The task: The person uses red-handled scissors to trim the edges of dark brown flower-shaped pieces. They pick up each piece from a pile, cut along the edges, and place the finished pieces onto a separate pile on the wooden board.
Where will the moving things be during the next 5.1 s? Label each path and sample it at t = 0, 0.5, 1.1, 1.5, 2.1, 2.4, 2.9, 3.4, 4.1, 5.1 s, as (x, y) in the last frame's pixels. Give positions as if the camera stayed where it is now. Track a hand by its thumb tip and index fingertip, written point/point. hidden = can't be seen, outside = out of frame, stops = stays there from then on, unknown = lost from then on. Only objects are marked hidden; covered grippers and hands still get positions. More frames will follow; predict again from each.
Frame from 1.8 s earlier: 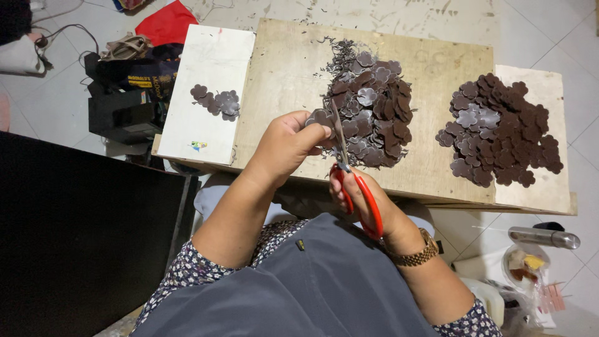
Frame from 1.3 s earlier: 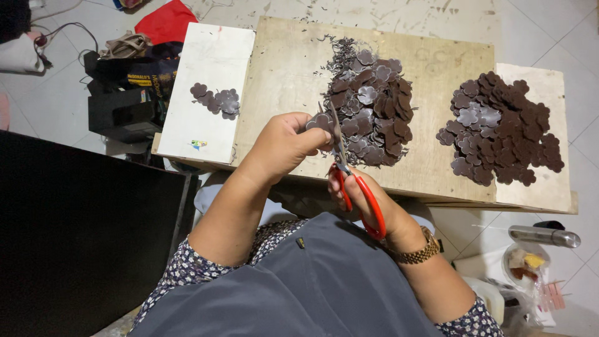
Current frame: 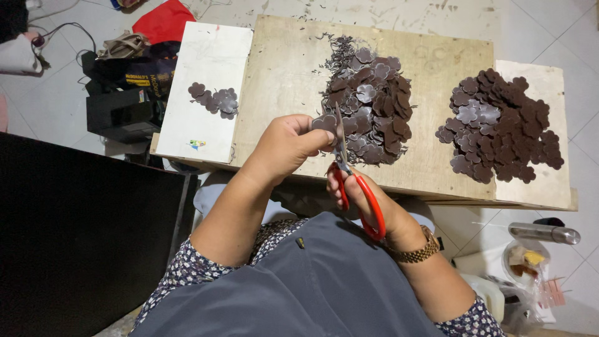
red-handled scissors: (346, 172) (346, 172) (345, 171) (348, 172) (350, 169) (350, 169) (352, 168) (353, 168) (356, 166) (350, 163)
dark brown flower-shaped piece: (324, 126) (324, 125) (328, 123) (329, 125) (331, 128) (331, 127) (335, 135) (337, 136) (340, 133) (330, 130)
left hand: (329, 135)/(333, 138) (326, 133)/(331, 139) (329, 132)/(329, 140) (331, 131)/(331, 128) (336, 132)/(339, 133) (336, 134)/(340, 132) (339, 135)/(338, 140) (338, 135)/(338, 141) (342, 132)/(346, 134) (332, 127)/(333, 129)
right hand: (350, 178)/(334, 190) (348, 177)/(334, 190) (348, 175)/(333, 189) (348, 180)/(329, 189) (353, 178)/(332, 187) (354, 177)/(333, 185) (358, 178)/(331, 183) (357, 177)/(330, 184) (358, 168)/(338, 181) (349, 165)/(341, 186)

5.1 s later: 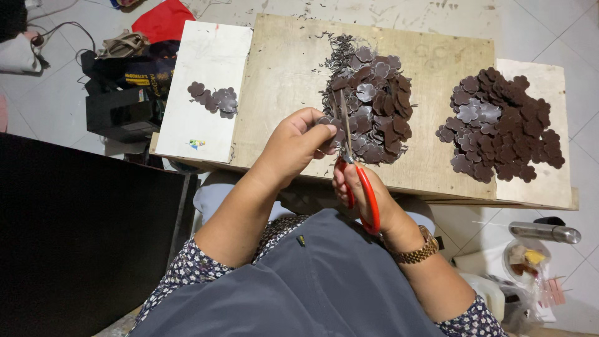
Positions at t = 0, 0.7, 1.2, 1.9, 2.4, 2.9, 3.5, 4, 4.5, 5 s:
dark brown flower-shaped piece: (329, 129) (320, 118) (323, 121) stops
left hand: (332, 127)/(333, 129) (326, 123)/(328, 120) (326, 126)/(329, 127) (327, 131)/(327, 136) (327, 133)/(326, 137) (328, 130)/(326, 132) (331, 132)/(332, 139) (328, 132)/(326, 141) (325, 130)/(326, 137) (330, 132)/(324, 144)
right hand: (349, 165)/(341, 185) (344, 169)/(334, 178) (340, 176)/(330, 183) (343, 177)/(329, 186) (343, 176)/(329, 188) (347, 170)/(338, 189) (351, 172)/(337, 186) stops

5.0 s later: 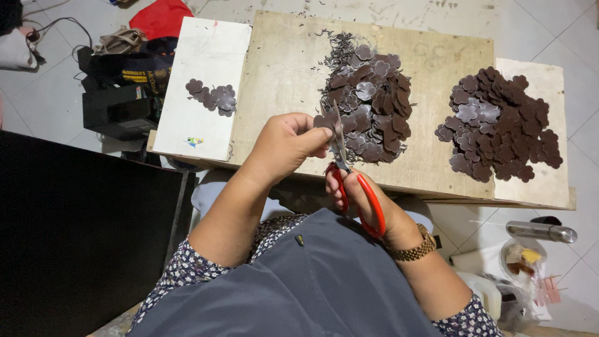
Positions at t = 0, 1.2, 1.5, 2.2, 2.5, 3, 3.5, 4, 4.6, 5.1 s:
dark brown flower-shaped piece: (325, 123) (334, 129) (336, 129) (341, 134) (340, 134) (338, 134) (337, 134) (333, 134) (329, 134) (321, 133)
left hand: (329, 131)/(323, 143) (332, 137)/(333, 136) (334, 135)/(335, 134) (343, 140)/(338, 142) (341, 140)/(337, 142) (337, 133)/(337, 135) (338, 130)/(338, 130) (333, 126)/(335, 128) (329, 126)/(332, 129) (324, 127)/(326, 134)
right hand: (349, 174)/(335, 192) (351, 177)/(328, 186) (354, 175)/(332, 185) (354, 167)/(337, 178) (354, 165)/(339, 180) (355, 175)/(328, 178) (354, 166)/(339, 182) (351, 169)/(338, 183) (350, 168)/(342, 186) (345, 169)/(343, 191)

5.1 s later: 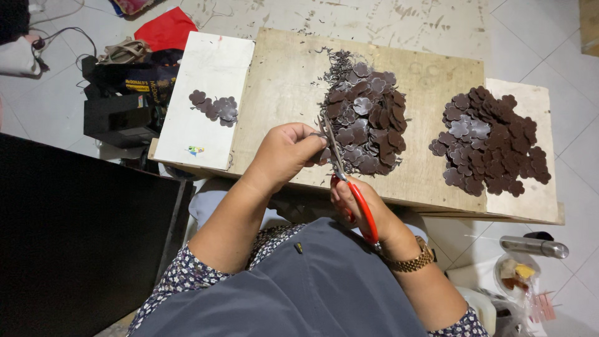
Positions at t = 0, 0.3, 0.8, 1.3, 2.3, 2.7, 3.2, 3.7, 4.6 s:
dark brown flower-shaped piece: (319, 145) (318, 145) (321, 147) (319, 145) (323, 136) (322, 129) (327, 133) (319, 133) (321, 132)

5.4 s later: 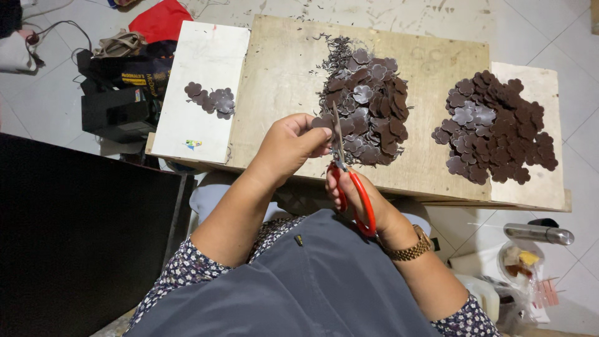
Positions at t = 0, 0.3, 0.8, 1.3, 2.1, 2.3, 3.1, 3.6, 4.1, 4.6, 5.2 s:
dark brown flower-shaped piece: (323, 124) (325, 129) (327, 132) (332, 135) (334, 133) (336, 135) (334, 140) (330, 138) (323, 140) (318, 137) (314, 135)
left hand: (327, 130)/(327, 134) (329, 136)/(332, 138) (328, 134)/(329, 134) (333, 137)/(335, 139) (332, 135)/(333, 137) (337, 137)/(332, 140) (337, 138)/(331, 141) (330, 137)/(325, 141) (324, 133)/(319, 140) (321, 133)/(320, 140) (317, 129)/(316, 137)

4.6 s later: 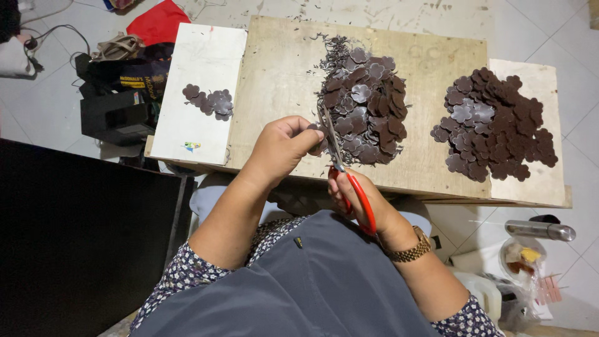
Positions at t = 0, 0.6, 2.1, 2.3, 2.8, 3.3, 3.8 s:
red-handled scissors: (341, 169) (340, 169) (429, 147) (428, 147) (409, 148) (400, 152) (398, 151)
left hand: (319, 133)/(318, 140) (316, 129)/(315, 137) (239, 101)/(186, 84) (240, 95)/(186, 76) (240, 93)/(202, 72) (238, 94)/(198, 79) (236, 94)/(194, 80)
right hand: (340, 172)/(336, 193) (338, 171)/(339, 194) (411, 145)/(414, 154) (408, 142)/(414, 148) (393, 145)/(406, 144) (387, 149)/(399, 144) (386, 153)/(399, 147)

